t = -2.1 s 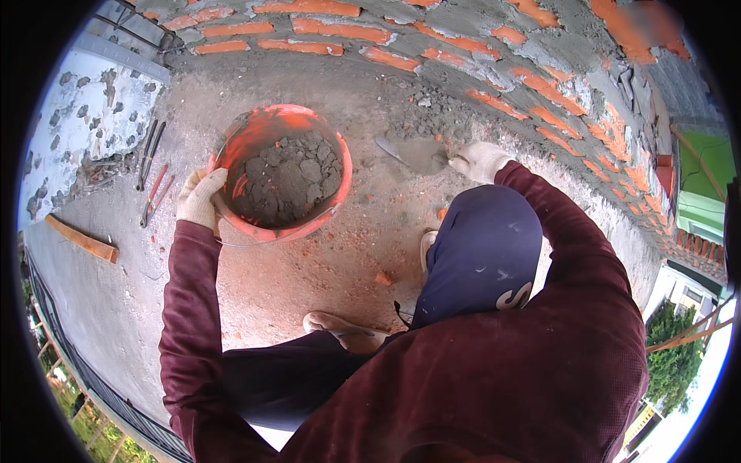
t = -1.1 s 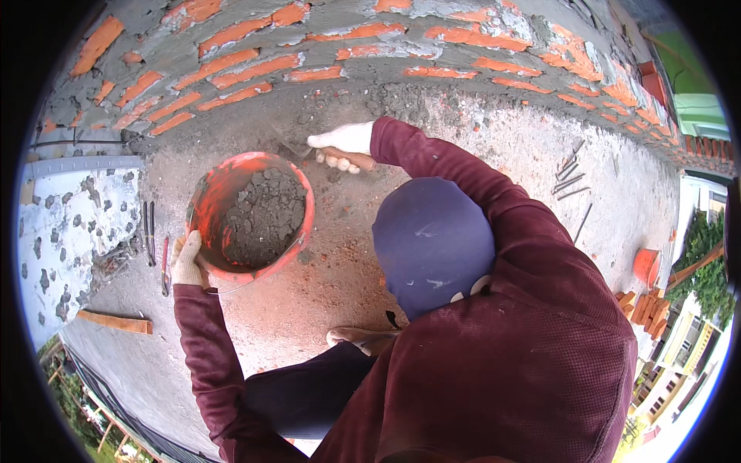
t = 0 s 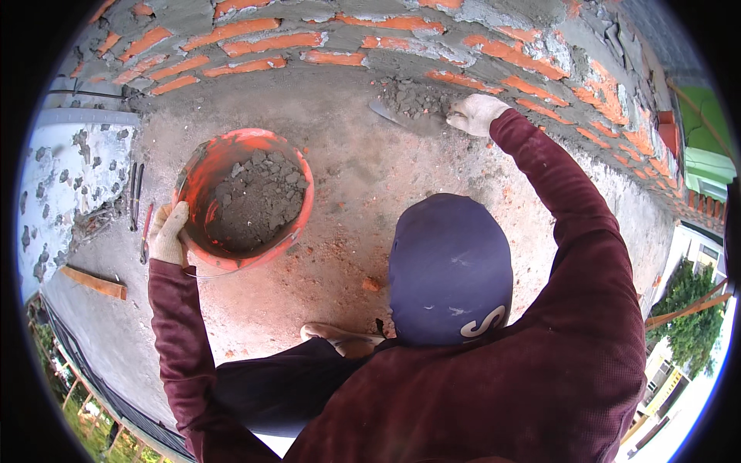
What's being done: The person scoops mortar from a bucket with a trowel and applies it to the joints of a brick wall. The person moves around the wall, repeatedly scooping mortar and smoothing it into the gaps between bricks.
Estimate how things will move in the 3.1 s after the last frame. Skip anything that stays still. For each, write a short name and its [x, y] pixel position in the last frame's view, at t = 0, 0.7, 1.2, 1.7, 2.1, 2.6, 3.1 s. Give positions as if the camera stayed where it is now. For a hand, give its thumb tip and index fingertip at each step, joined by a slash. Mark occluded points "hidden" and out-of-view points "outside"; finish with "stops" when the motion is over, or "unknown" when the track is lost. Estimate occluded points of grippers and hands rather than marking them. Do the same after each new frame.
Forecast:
orange bucket with wire handle: [244, 199] [254, 198] [231, 208] [234, 202] [244, 198] [226, 201] [230, 200]
metal trowel with wooden handle: [415, 116] [315, 116] [437, 140] [438, 110] [362, 147] [471, 145] [403, 124]
left hand: [180, 204]/[179, 207] [189, 204]/[187, 208] [166, 223]/[172, 222] [166, 210]/[173, 196] [175, 199]/[184, 192] [162, 216]/[167, 198] [160, 210]/[171, 196]
right hand: [450, 120]/[460, 114] [355, 142]/[366, 140] [461, 166]/[462, 168] [475, 119]/[481, 118] [422, 154]/[431, 146] [503, 157]/[508, 153] [453, 145]/[458, 132]

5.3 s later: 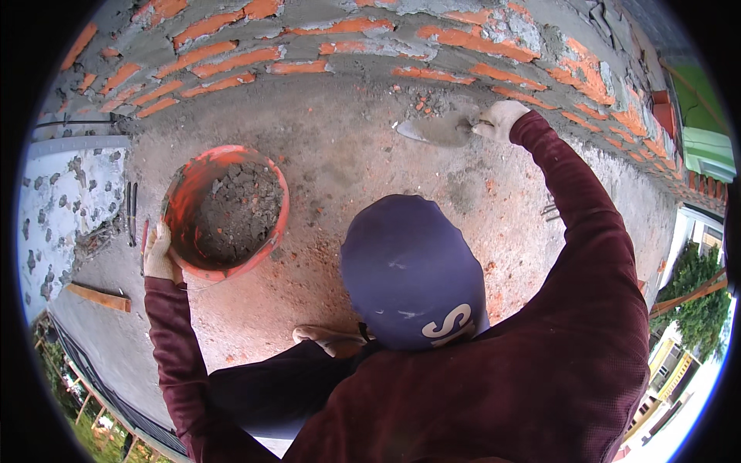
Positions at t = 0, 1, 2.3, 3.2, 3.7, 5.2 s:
orange bucket with wire handle: [226, 212] [234, 204] [224, 228] [235, 238] [223, 235] [209, 247]
metal trowel with wooden handle: [438, 130] [381, 104] [233, 126] [185, 136] [242, 182] [282, 140]
left hand: [161, 224]/[169, 215] [169, 221]/[174, 213] [185, 267]/[192, 262] [194, 272]/[208, 271] [185, 268]/[197, 273] [171, 303]/[192, 289]
right hand: [478, 129]/[487, 125] [419, 114]/[431, 107] [262, 134]/[274, 135] [201, 143]/[208, 148] [272, 186]/[285, 194] [340, 144]/[321, 122]

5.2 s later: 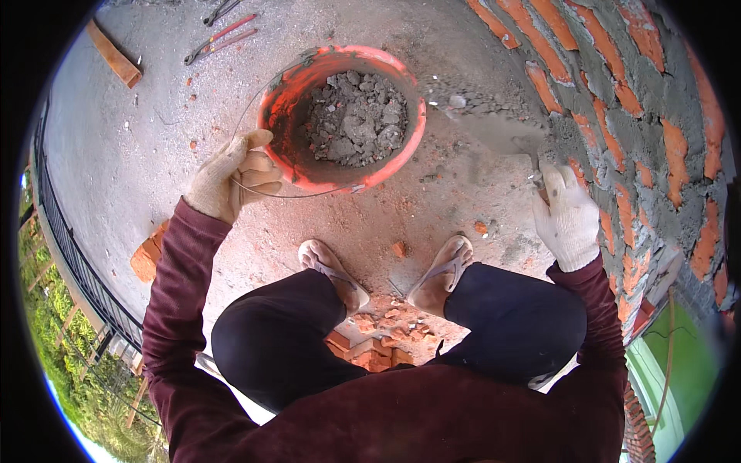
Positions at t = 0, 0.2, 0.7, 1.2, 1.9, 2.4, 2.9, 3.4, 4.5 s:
orange bucket with wire handle: [342, 119] [340, 118] [283, 196] [182, 348] [187, 187] [491, 335] [452, 416] [542, 396] [657, 345]
metal trowel with wooden handle: [504, 130] [485, 69] [572, 199] [520, 453] [483, 440] [525, 437] [573, 421] [681, 340] hidden
left hand: [235, 132]/[266, 134] [255, 159]/[294, 164] [213, 240]/[227, 275] [174, 307]/[182, 326] [131, 269]/[130, 287] outside [458, 462]/outside [532, 460]/[517, 462] [643, 365]/[648, 368]
right hand: [538, 189]/[546, 166] [533, 152]/[545, 118] [570, 292]/[579, 261] outside [452, 452]/[443, 451] [501, 456]/[501, 449] [556, 438]/[555, 434] [665, 357]/[666, 358] unknown

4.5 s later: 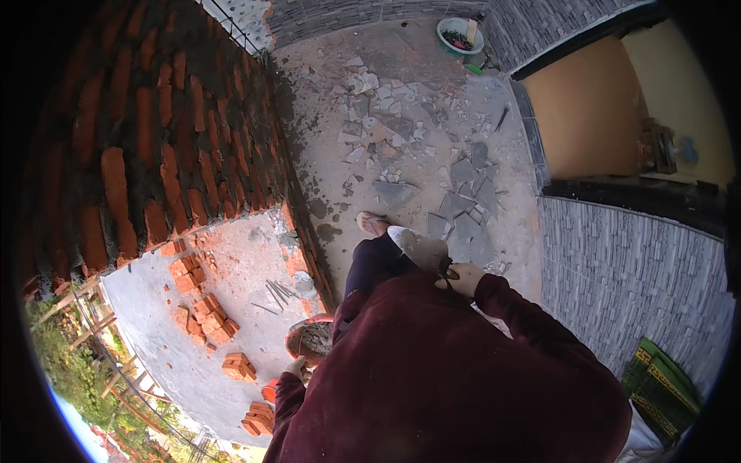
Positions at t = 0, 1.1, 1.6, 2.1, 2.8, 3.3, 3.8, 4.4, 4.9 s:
orange bucket with wire handle: [311, 339] [374, 256] [363, 242] stops
metal trowel with wooden handle: [423, 250] [378, 135] [334, 84] [297, 44] [301, 118] [305, 126] [328, 125] [302, 144] [310, 161]
left hand: [302, 353]/[308, 362] [375, 285]/[374, 283] [371, 266]/[369, 264] [372, 303]/[374, 301] [368, 310]/[371, 309] [360, 297]/[362, 299] [363, 300]/[363, 305] [347, 255]/[347, 259] [388, 188]/[387, 187]
right hand: [441, 279]/[453, 275] [411, 109]/[412, 117] [343, 93]/[345, 89] [303, 53]/[308, 48] [323, 127]/[318, 121] [329, 138]/[321, 130] [333, 110]/[331, 104] [300, 133]/[294, 127] [309, 147]/[305, 138]

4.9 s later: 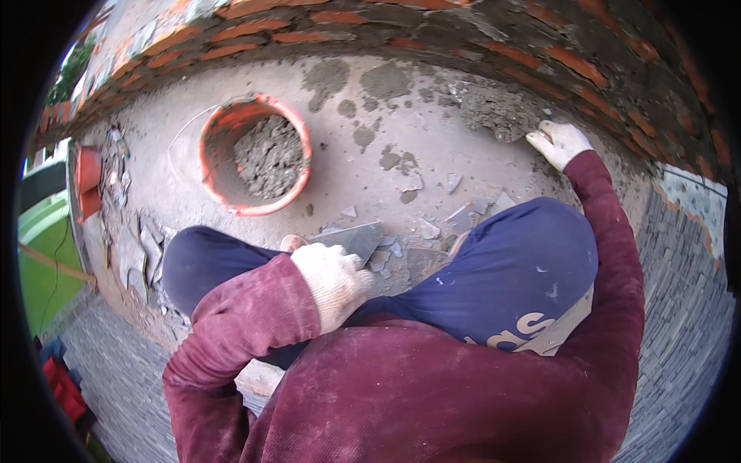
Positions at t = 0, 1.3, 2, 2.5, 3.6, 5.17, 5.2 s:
metal trowel with wooden handle: [496, 119] [394, 94] [439, 119] [427, 102] [300, 99] [468, 100] [463, 97]
left hand: [357, 298]/[360, 291] [322, 283]/[323, 274] [329, 277]/[336, 266] [323, 278]/[327, 265] [320, 289]/[322, 280] [333, 284]/[339, 272] [332, 285]/[338, 273]
right hand: [529, 137]/[544, 139] [415, 115]/[414, 134] [460, 148]/[467, 151] [461, 111]/[474, 113] [350, 100]/[360, 128] [499, 109]/[507, 108] [495, 109]/[503, 107]

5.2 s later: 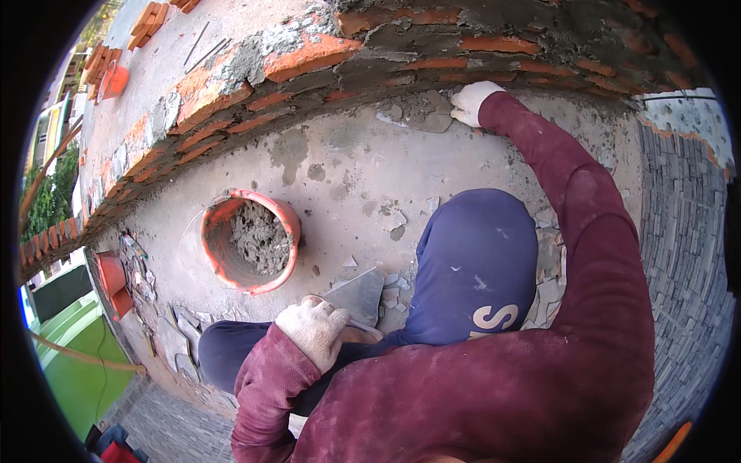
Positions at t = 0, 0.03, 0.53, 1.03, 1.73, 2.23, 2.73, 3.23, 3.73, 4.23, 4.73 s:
metal trowel with wooden handle: [421, 117] [417, 116] [332, 132] [330, 167] [587, 117] [551, 150] [494, 132] [387, 156] [453, 108] [435, 111] [270, 247]
left hand: [338, 335]/[340, 323] [337, 336]/[340, 324] [335, 334]/[334, 325] [322, 333]/[331, 323] [328, 317]/[333, 308] [325, 314]/[334, 304] [320, 323]/[332, 314] [339, 321]/[347, 310] [344, 326]/[349, 316] [340, 320]/[344, 310] [327, 337]/[332, 326]
right hand: [453, 114]/[462, 109] [450, 115]/[459, 109] [390, 137]/[407, 120] [392, 187]/[395, 179] [559, 134]/[568, 135] [512, 188]/[527, 184] [473, 187]/[477, 183] [414, 171]/[423, 172] [488, 111]/[492, 104] [476, 120]/[487, 111] [293, 224]/[320, 233]

